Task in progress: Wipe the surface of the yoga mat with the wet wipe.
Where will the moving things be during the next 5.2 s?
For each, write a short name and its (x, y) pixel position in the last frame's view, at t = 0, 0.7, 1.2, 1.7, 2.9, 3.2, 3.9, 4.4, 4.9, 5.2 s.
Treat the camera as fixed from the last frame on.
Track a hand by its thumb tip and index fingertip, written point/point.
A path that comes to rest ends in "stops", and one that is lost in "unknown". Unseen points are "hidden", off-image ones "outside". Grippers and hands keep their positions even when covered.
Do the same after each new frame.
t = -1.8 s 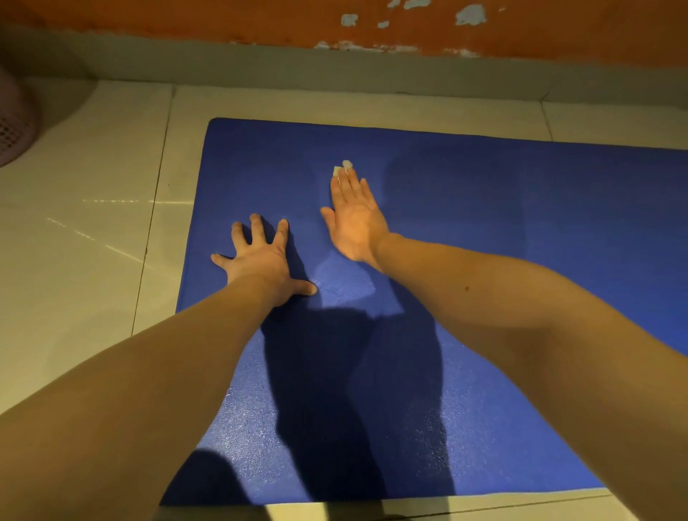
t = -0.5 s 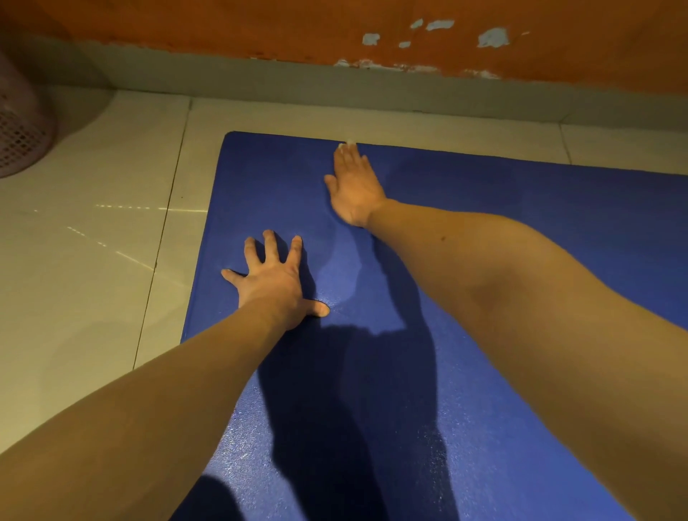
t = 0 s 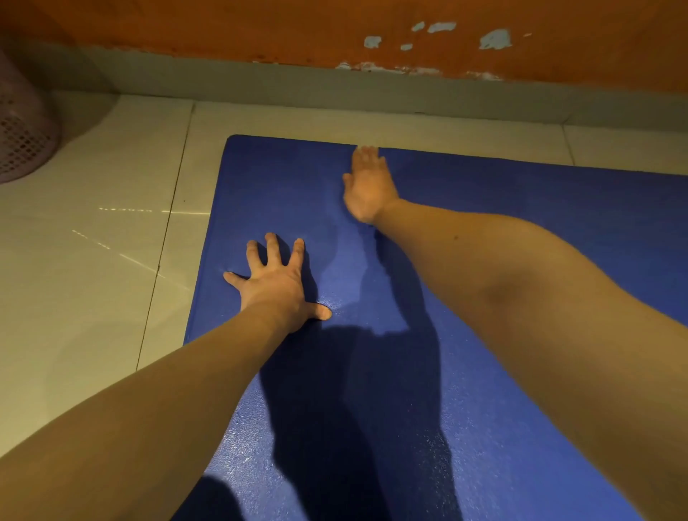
white wet wipe: (365, 150) (339, 170) (341, 196) (332, 254) (337, 341) (347, 381) (385, 273) (397, 244) (387, 198) (332, 204)
left hand: (332, 312)/(298, 235) (331, 311)/(299, 234) (333, 313)/(298, 234) (331, 264)/(312, 231) (316, 339)/(301, 320) (330, 381)/(360, 354) (293, 311)/(282, 288) (301, 327)/(274, 258) stops
right hand: (348, 175)/(363, 149) (335, 202)/(338, 169) (358, 211)/(342, 203) (354, 256)/(351, 228) (346, 324)/(346, 330) (339, 357)/(341, 355) (394, 267)/(402, 272) (361, 271)/(377, 239) (360, 223)/(386, 197) (307, 236)/(330, 207)

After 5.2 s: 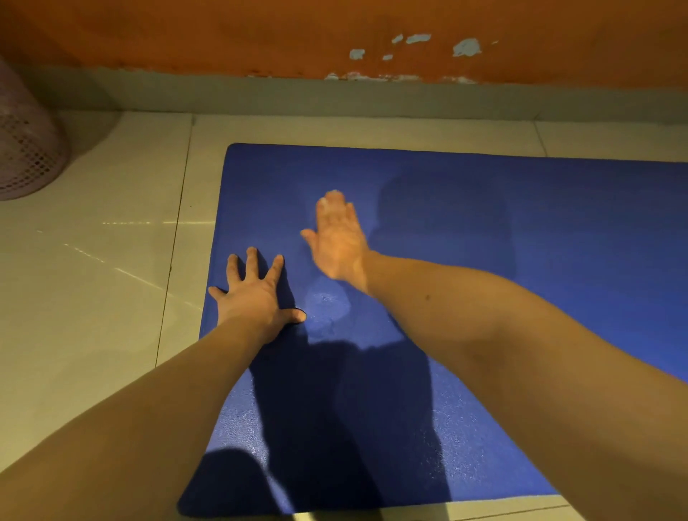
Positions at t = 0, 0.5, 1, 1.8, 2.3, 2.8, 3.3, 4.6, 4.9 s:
white wet wipe: (329, 201) (399, 207) (408, 231) (345, 261) (405, 269) (404, 284) (315, 317) (321, 362) (411, 356)
left hand: (306, 312)/(278, 251) (306, 311)/(277, 250) (307, 313)/(277, 253) (286, 337)/(258, 282) (283, 370)/(250, 310) (284, 369)/(252, 310) (280, 373)/(249, 317) (272, 430)/(247, 366) (272, 430)/(248, 365)
right hand: (308, 231)/(327, 204) (369, 230)/(394, 210) (382, 254)/(406, 227) (320, 297)/(345, 261) (372, 295)/(403, 266) (382, 318)/(403, 281) (300, 365)/(315, 316) (301, 413)/(322, 359) (384, 393)/(409, 348)

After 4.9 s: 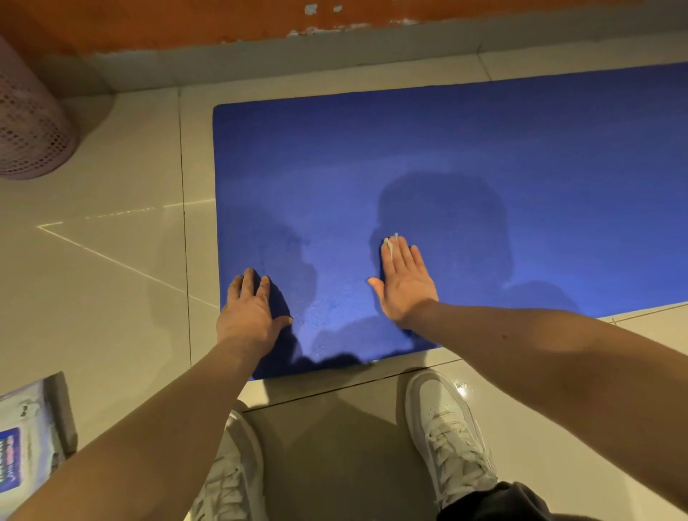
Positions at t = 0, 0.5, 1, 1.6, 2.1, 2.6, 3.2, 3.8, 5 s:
white wet wipe: (390, 244) (339, 275) (305, 312) (384, 291) (379, 301) (316, 333) (319, 336) (342, 320) (308, 318)
left hand: (289, 313)/(261, 269) (286, 331)/(260, 285) (284, 341)/(261, 302) (290, 348)/(262, 301) (289, 348)/(263, 304) (271, 360)/(250, 325) (270, 360)/(249, 323) (281, 347)/(265, 324) (319, 308)/(315, 319)
right hand: (372, 273)/(389, 242) (335, 312)/(343, 277) (299, 357)/(306, 312) (358, 323)/(381, 289) (367, 340)/(378, 299) (315, 385)/(319, 344) (323, 385)/(321, 343) (354, 332)/(341, 304) (311, 292)/(301, 301)

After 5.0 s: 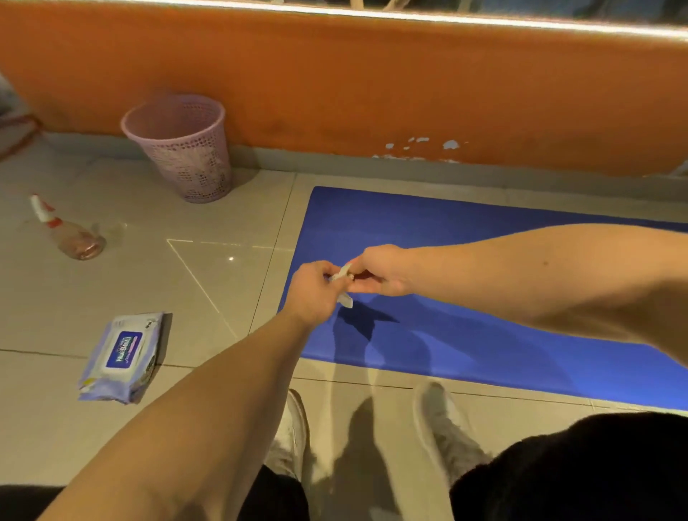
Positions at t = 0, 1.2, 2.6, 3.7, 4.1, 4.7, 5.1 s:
white wet wipe: (343, 285) (348, 338) (313, 325) (355, 324) (346, 320) (328, 315) (332, 310)
left hand: (350, 275)/(347, 282) (340, 355)/(350, 337) (324, 338)/(312, 323) (342, 329)/(343, 318) (347, 319)/(343, 318) (321, 317)/(316, 307) (338, 318)/(330, 302)
right hand: (348, 277)/(341, 277) (380, 353)/(370, 322) (380, 350)/(372, 323) (362, 321)/(362, 319) (349, 319)/(347, 316) (377, 318)/(369, 309) (382, 323)/(377, 305)

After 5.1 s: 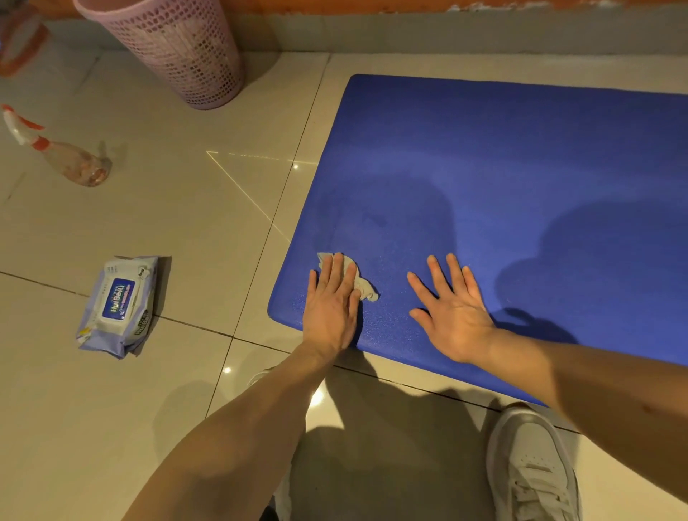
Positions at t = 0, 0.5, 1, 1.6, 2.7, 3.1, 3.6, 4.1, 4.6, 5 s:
white wet wipe: (348, 274) (356, 274) (367, 276) (394, 253) (373, 200) (379, 195) (372, 180) (373, 157) (373, 133) (402, 128)
left hand: (354, 287)/(348, 261) (361, 288)/(363, 265) (369, 287)/(365, 266) (399, 265)/(397, 244) (367, 201)/(360, 192) (398, 212)/(406, 207) (384, 210)/(397, 188) unknown
right hand: (415, 305)/(416, 271) (414, 308)/(418, 277) (416, 308)/(419, 277) (451, 269)/(456, 244) (454, 230)/(464, 206) (449, 227)/(461, 201) (452, 211)/(463, 187) (452, 194)/(463, 171) (445, 171)/(459, 145) (445, 149)/(460, 124)

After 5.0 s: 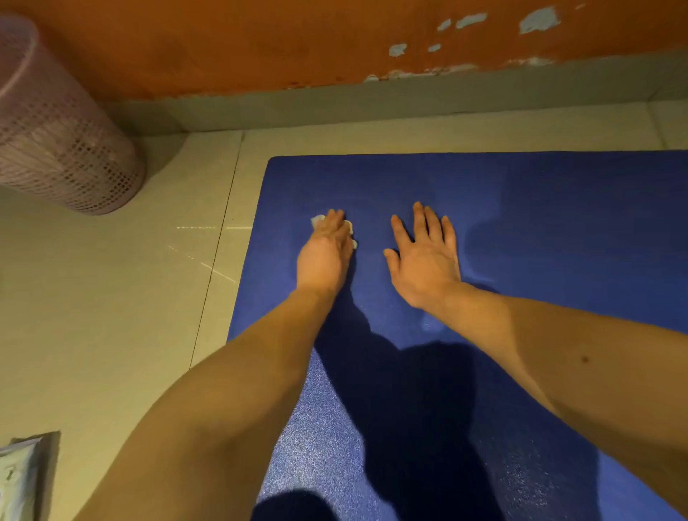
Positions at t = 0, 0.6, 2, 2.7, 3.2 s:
white wet wipe: (332, 228) (318, 200) (285, 163) (296, 177) (297, 200)
left hand: (345, 225)/(355, 222) (332, 208)/(328, 192) (287, 164)/(281, 166) (296, 184)/(293, 172) (300, 206)/(297, 192)
right hand: (388, 247)/(400, 212) (383, 236)/(395, 202) stops

